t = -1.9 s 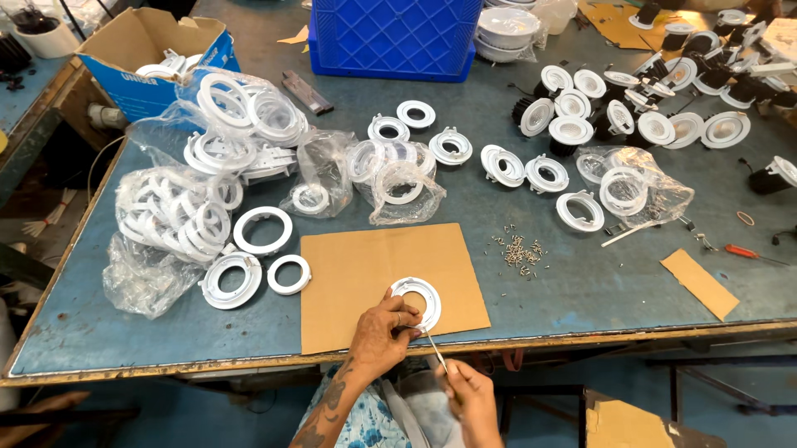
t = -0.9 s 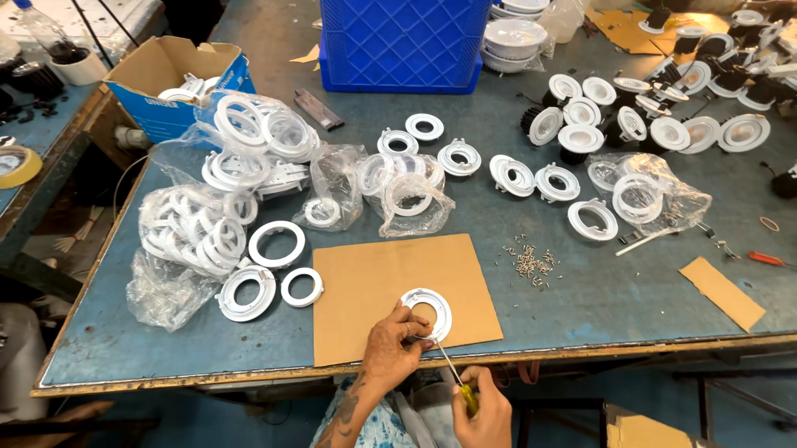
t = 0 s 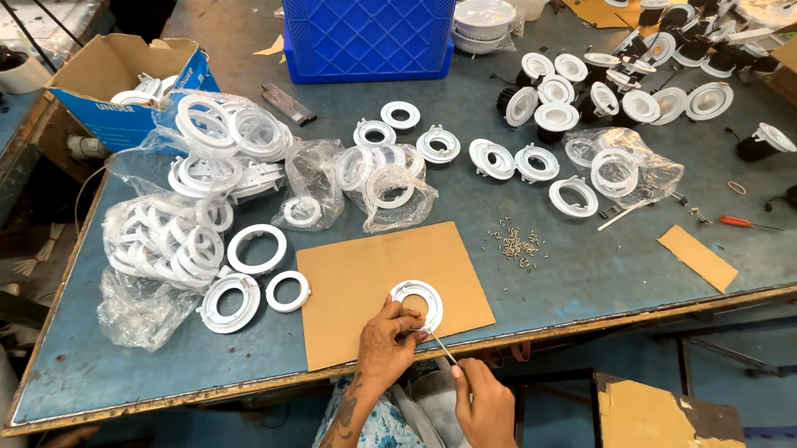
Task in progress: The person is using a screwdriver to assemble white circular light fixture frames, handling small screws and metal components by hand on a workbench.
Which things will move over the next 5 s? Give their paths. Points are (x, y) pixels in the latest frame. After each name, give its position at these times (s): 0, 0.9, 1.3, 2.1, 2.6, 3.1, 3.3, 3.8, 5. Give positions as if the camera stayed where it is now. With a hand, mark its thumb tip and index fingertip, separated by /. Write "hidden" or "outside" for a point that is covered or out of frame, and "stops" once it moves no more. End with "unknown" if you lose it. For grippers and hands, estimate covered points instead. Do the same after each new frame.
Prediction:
yellow-handled screwdriver: (455, 365) (455, 362) (451, 372) (450, 368) (459, 374) (458, 284) (459, 275) (462, 275) (462, 282)
assembled white fixture frame: (415, 307) (415, 307) (413, 308) (414, 306) (411, 310) (423, 288) (424, 283) (429, 288) (431, 287)
left hand: (417, 332)/(423, 321) (416, 332)/(423, 322) (414, 330)/(423, 321) (414, 329)/(422, 322) (417, 335)/(419, 323) (405, 276)/(412, 281) (394, 270)/(406, 273) (414, 295)/(413, 275) (415, 295)/(410, 270)
right hand: (454, 369)/(457, 370) (458, 371)/(460, 359) (460, 366)/(449, 379) (455, 364)/(454, 386) (456, 381)/(453, 389) (447, 287)/(440, 277) (448, 278)/(441, 274) (456, 278)/(445, 274) (447, 285)/(448, 274)

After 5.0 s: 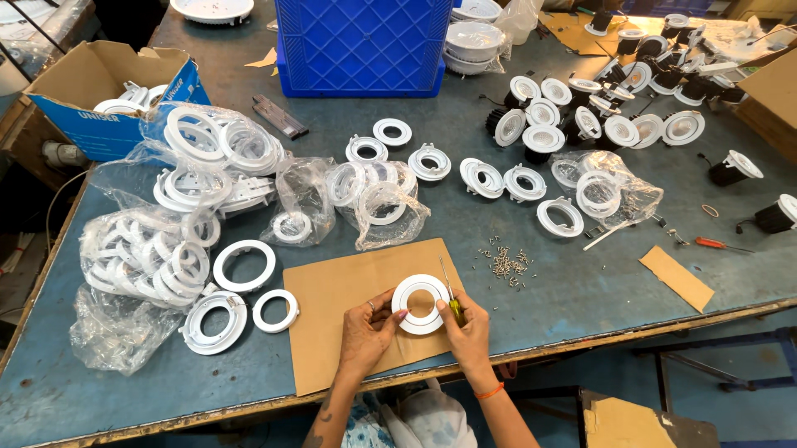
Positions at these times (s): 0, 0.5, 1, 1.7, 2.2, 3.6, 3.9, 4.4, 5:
yellow-handled screwdriver: (452, 299) (449, 302) (466, 291) (455, 303) (452, 307) (461, 296) (463, 296) stops
assembled white fixture frame: (421, 304) (417, 305) (406, 315) (392, 109) (393, 131) stops
small clear plastic bag: (301, 200) (301, 200) (301, 200) (301, 200) (301, 200) (285, 211) (280, 207) (278, 216) (286, 219)
left hand: (406, 312)/(401, 287) (404, 312)/(403, 295) (386, 310)/(394, 308) (393, 131)/(395, 111) (391, 142)/(396, 130) (298, 231)/(289, 221) (301, 237)/(292, 226) (292, 243)/(285, 229) (291, 225)/(291, 219)
right hand: (438, 302)/(438, 291) (435, 304)/(435, 291) (454, 289)/(456, 287) (446, 299)/(447, 301) (444, 304)/(446, 304) (452, 294)/(455, 296) stops

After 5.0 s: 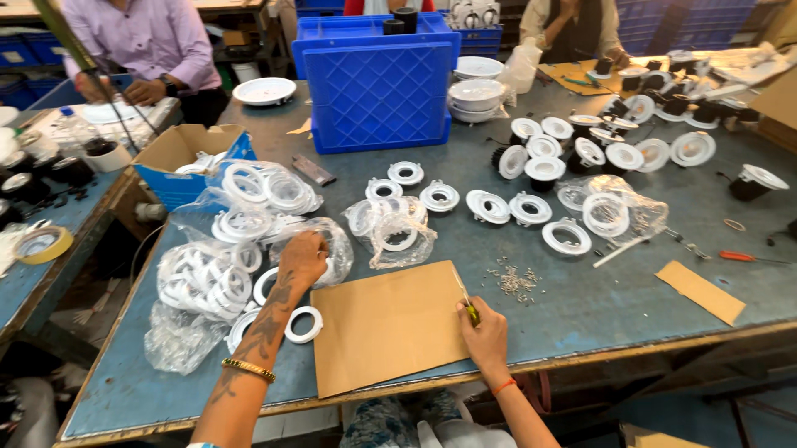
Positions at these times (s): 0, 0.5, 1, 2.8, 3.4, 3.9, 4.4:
yellow-handled screwdriver: (470, 306) (470, 308) (463, 306) (456, 320) stops
small white inner ring: hidden hidden (270, 291) outside (398, 343) (411, 324) (426, 322)
small clear plastic bag: (319, 249) (325, 245) (308, 294) hidden hidden hidden hidden
left hand: (322, 253)/(323, 249) (341, 263)/(337, 251) (255, 302)/(261, 279) outside (413, 367)/(382, 303) (428, 351)/(391, 288) (422, 337)/(416, 294)
right hand: (459, 305)/(464, 305) (460, 306)/(464, 306) (455, 305)/(459, 304) (443, 322)/(445, 319) (444, 319)/(448, 317) (444, 316)/(448, 315) (438, 323)/(442, 314)

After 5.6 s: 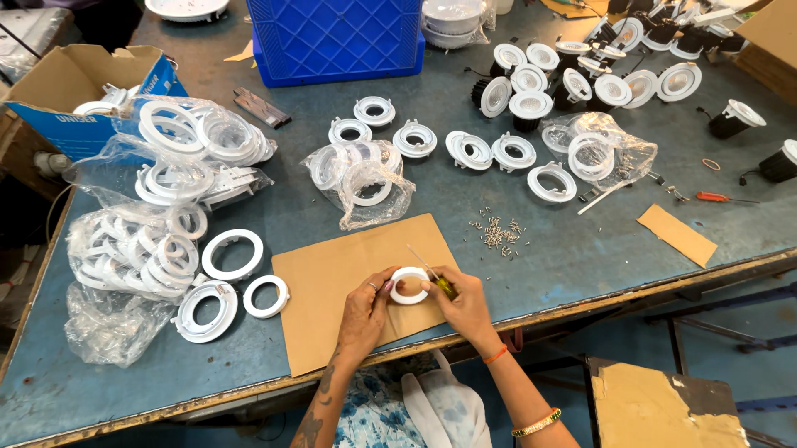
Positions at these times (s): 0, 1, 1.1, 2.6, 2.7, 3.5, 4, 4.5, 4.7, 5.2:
yellow-handled screwdriver: (440, 281) (441, 284) (442, 285) (459, 274) (460, 273) (450, 277) (460, 266) (474, 267) stops
small white inner ring: (410, 285) (414, 281) (415, 281) (427, 275) (426, 275) (419, 277) (411, 284) (410, 287) (414, 284) (390, 304)
large white outer ring: (367, 184) (375, 196) (381, 198) (372, 286) (356, 287) (377, 279) (360, 291) (360, 298) (370, 306) (375, 310)
left hand: (390, 284)/(398, 268) (383, 195)/(384, 186) (388, 206)/(388, 198) (341, 295)/(355, 288) (351, 303)/(352, 292) (379, 318)/(357, 252) (376, 318)/(351, 279) (366, 329)/(339, 257) (385, 334)/(345, 261) (394, 334)/(346, 261)
right hand: (424, 284)/(428, 275) (430, 296)/(433, 281) (429, 296)/(432, 283) (440, 278)/(445, 276) (440, 277)/(445, 275) (431, 287)/(435, 275) (463, 275)/(462, 262) (426, 313)/(416, 300) (428, 308)/(421, 299) (416, 329)/(401, 317)

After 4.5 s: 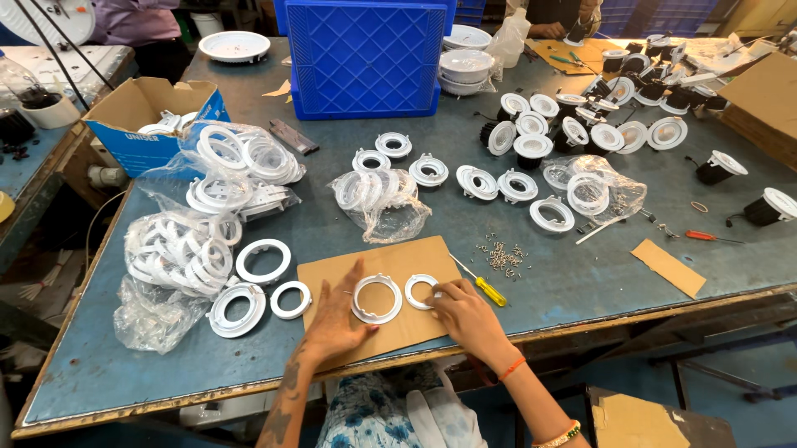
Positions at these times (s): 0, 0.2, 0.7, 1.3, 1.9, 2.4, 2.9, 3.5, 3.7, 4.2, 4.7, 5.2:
small white inner ring: (422, 291) (425, 290) (404, 304) (392, 304) (394, 304) (398, 303) (395, 306) (404, 296) (395, 305) stops
large white outer ring: (376, 299) (385, 307) (390, 309) (389, 308) (392, 305) (395, 303) (393, 306) stops
left hand: (380, 328)/(361, 260) (398, 333)/(365, 264) (406, 333)/(367, 264) (404, 335)/(370, 266) (397, 335)/(381, 288) (395, 334)/(384, 290) (397, 336)/(379, 282) (402, 335)/(378, 278) stops
right hand: (436, 315)/(427, 303) (438, 312)/(431, 303) (427, 326)/(414, 315) (412, 322)/(398, 312) (408, 325)/(400, 323) (406, 325)/(394, 318) (401, 328)/(397, 318) (414, 315)/(405, 308) (408, 320)/(399, 316) (408, 317)/(402, 316) (408, 319)/(401, 316) (415, 295)/(411, 291)

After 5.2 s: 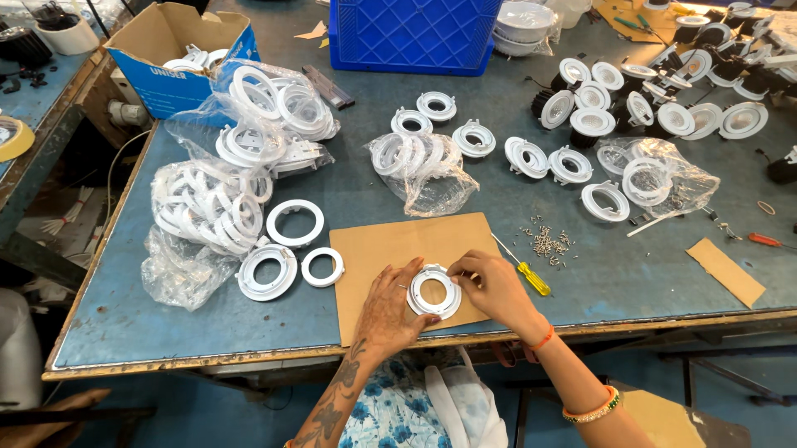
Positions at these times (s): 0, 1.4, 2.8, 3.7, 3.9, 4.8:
left hand: (438, 323)/(419, 258) (435, 319)/(431, 265) (438, 321)/(428, 259) (442, 321)/(421, 264) (443, 320)/(421, 262) (436, 315)/(421, 285)
right hand: (455, 280)/(451, 275) (449, 309)/(439, 302) (445, 309)/(435, 302) (447, 305)/(439, 301) (445, 303)/(438, 299) (445, 272)/(447, 265)

